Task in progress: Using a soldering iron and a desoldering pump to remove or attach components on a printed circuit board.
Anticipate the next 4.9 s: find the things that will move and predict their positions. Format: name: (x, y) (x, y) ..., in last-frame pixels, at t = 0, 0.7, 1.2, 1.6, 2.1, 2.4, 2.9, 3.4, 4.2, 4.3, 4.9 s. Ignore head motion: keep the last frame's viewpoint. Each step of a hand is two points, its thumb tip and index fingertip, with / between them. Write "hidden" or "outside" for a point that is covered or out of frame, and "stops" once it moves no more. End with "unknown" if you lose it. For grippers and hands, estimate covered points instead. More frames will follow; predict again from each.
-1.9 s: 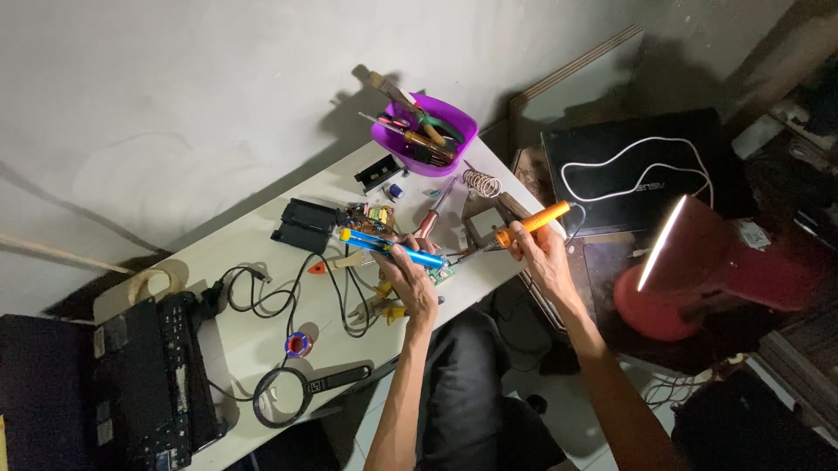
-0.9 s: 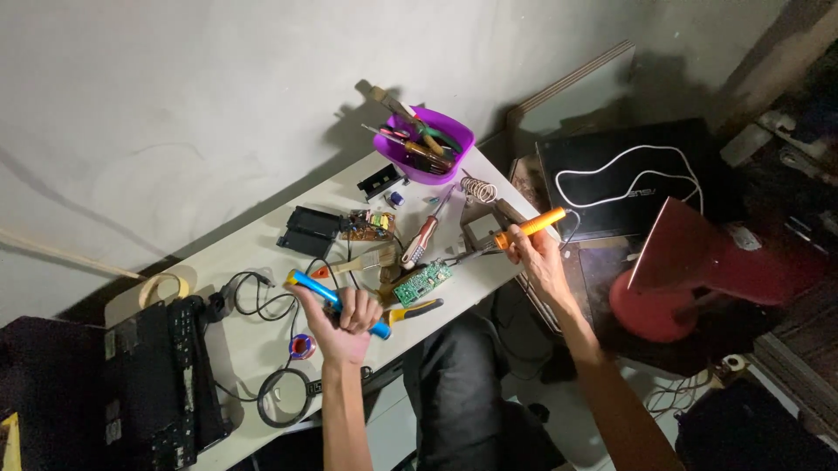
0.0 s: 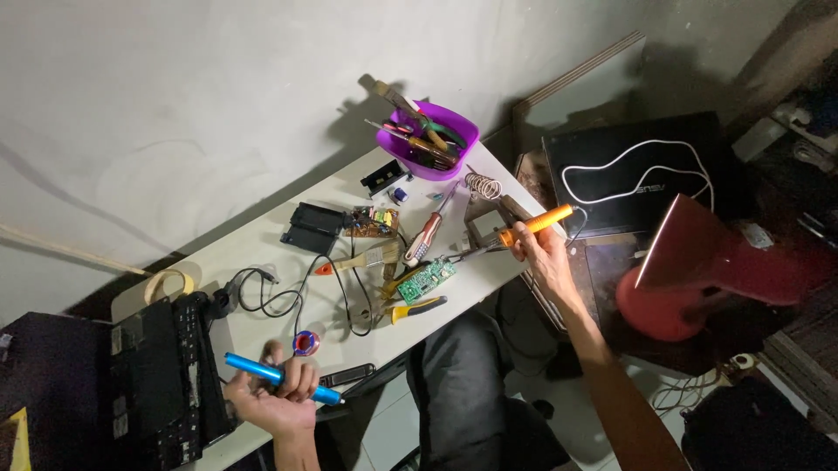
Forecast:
blue desoldering pump: (284, 378) (349, 288) (393, 243) (394, 247) (398, 248) (391, 249) stops
left hand: (247, 365)/(275, 370) (332, 279)/(334, 273) (399, 232)/(372, 222) (390, 238)/(372, 225) (403, 239)/(372, 229) (399, 240)/(372, 231) (386, 238)/(370, 227) (393, 238)/(370, 231) (381, 248)/(368, 234) stops

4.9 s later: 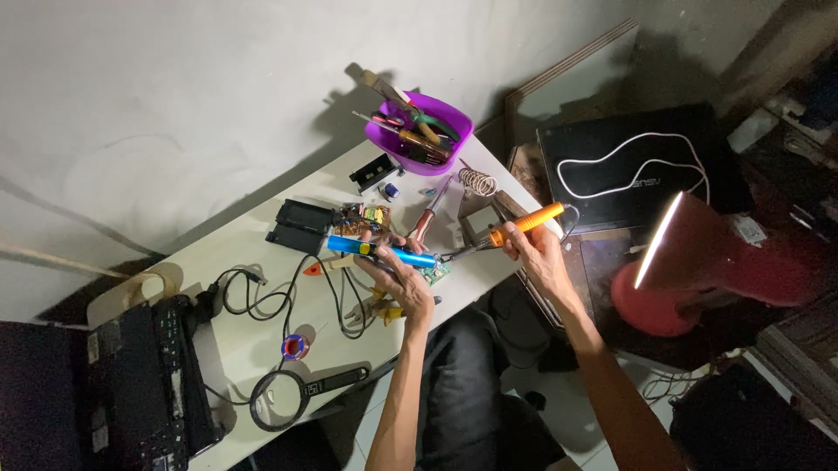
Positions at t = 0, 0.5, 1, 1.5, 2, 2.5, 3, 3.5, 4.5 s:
orange-handled soldering iron: (511, 230) (517, 229) (512, 230) (512, 231) (512, 231) (514, 242) (517, 315) (501, 331) (499, 329)
left hand: (376, 247)/(357, 233) (376, 246)/(359, 233) (390, 245)/(373, 232) (398, 253)/(377, 242) (389, 247)/(368, 238) (387, 244)/(367, 233) (377, 246)/(362, 234) (379, 254)/(365, 235) (382, 255)/(355, 240)
right hand: (506, 226)/(501, 238) (510, 221)/(504, 240) (507, 224)/(502, 240) (507, 225)/(501, 239) (508, 227)/(501, 238) (513, 239)/(504, 238) (503, 322)/(509, 304) (488, 334)/(492, 320) (486, 334)/(491, 319)

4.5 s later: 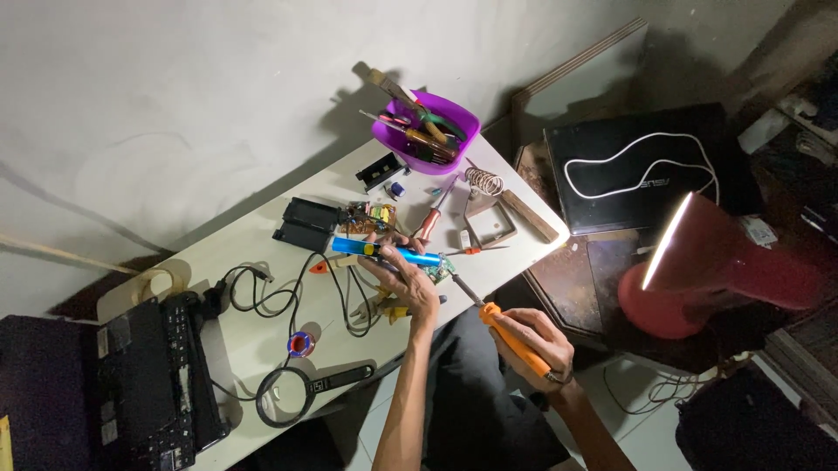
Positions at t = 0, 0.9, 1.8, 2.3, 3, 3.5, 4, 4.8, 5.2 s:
blue desoldering pump: (388, 253) (386, 254) (386, 257) (385, 256) (386, 255) (385, 255) (392, 253) (370, 266) (386, 246)
orange-handled soldering iron: (504, 328) (503, 322) (499, 322) (497, 324) (497, 324) (495, 324) (496, 322) (536, 302) (527, 283)
left hand: (388, 253)/(361, 238) (385, 256)/(370, 235) (387, 258)/(370, 238) (385, 255)/(373, 239) (387, 255)/(370, 237) (386, 255)/(369, 238) (411, 254)/(402, 250) (349, 267)/(377, 257) (381, 240)/(369, 223)
right hand: (492, 333)/(496, 318) (491, 330)/(496, 312) (489, 329)/(492, 312) (487, 331)/(490, 314) (487, 334)/(489, 314) (486, 331)/(487, 313) (485, 330)/(488, 312) (525, 305)/(536, 292) (522, 282)/(529, 269)

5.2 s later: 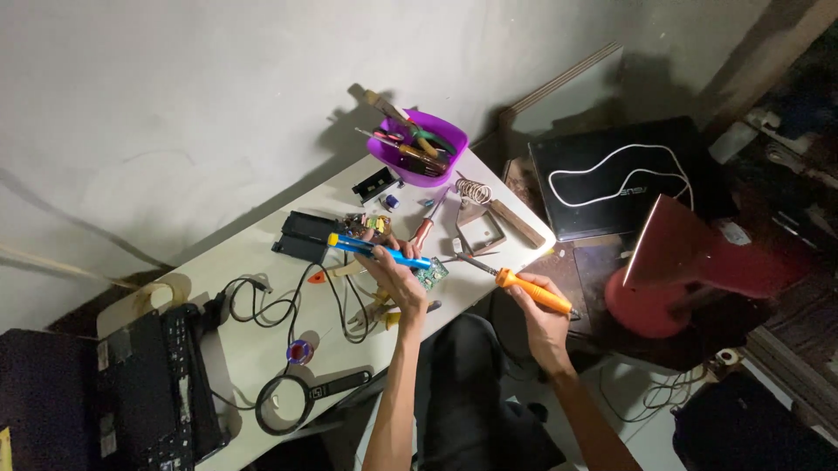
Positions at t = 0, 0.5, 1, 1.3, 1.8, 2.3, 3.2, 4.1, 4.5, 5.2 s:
blue desoldering pump: (384, 253) (386, 251) (385, 251) (387, 250) (386, 249) (387, 249) (389, 248) (362, 274) (300, 308) (301, 321)
orange-handled soldering iron: (519, 285) (517, 278) (516, 279) (517, 272) (515, 266) (514, 267) (514, 267) (524, 263) (537, 267) (534, 253)
left hand: (379, 246)/(366, 231) (381, 246)/(370, 231) (384, 245)/(375, 232) (384, 243)/(377, 231) (384, 243)/(378, 232) (386, 242)/(379, 230) (393, 242)/(385, 229) (306, 276)/(371, 288) (240, 294)/(307, 330) (256, 287)/(303, 337)
right hand: (514, 284)/(519, 272) (510, 278)/(518, 268) (507, 280)/(513, 270) (510, 274)/(518, 263) (509, 268)/(514, 258) (508, 269)/(513, 258) (506, 269)/(511, 258) (514, 264)/(519, 255) (533, 267)/(536, 263) (531, 255)/(531, 249)

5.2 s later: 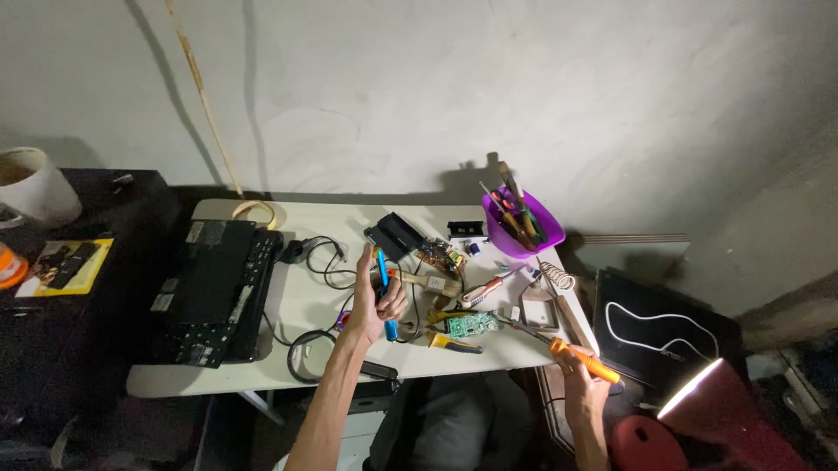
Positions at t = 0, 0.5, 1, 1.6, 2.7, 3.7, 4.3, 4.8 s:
blue desoldering pump: (386, 294) (396, 295) (410, 281) (454, 279) (454, 280) (459, 280) (460, 286) (462, 293)
left hand: (371, 249)/(380, 308) (387, 268)/(407, 269) (403, 257)/(407, 262) (458, 271)/(443, 253) (461, 272)/(447, 253) (474, 272)/(464, 260) (471, 281)/(462, 267) (479, 297)/(473, 281)
right hand: (567, 354)/(567, 349) (559, 356)/(562, 350) (562, 354)/(566, 348) (548, 358)/(558, 352) stops

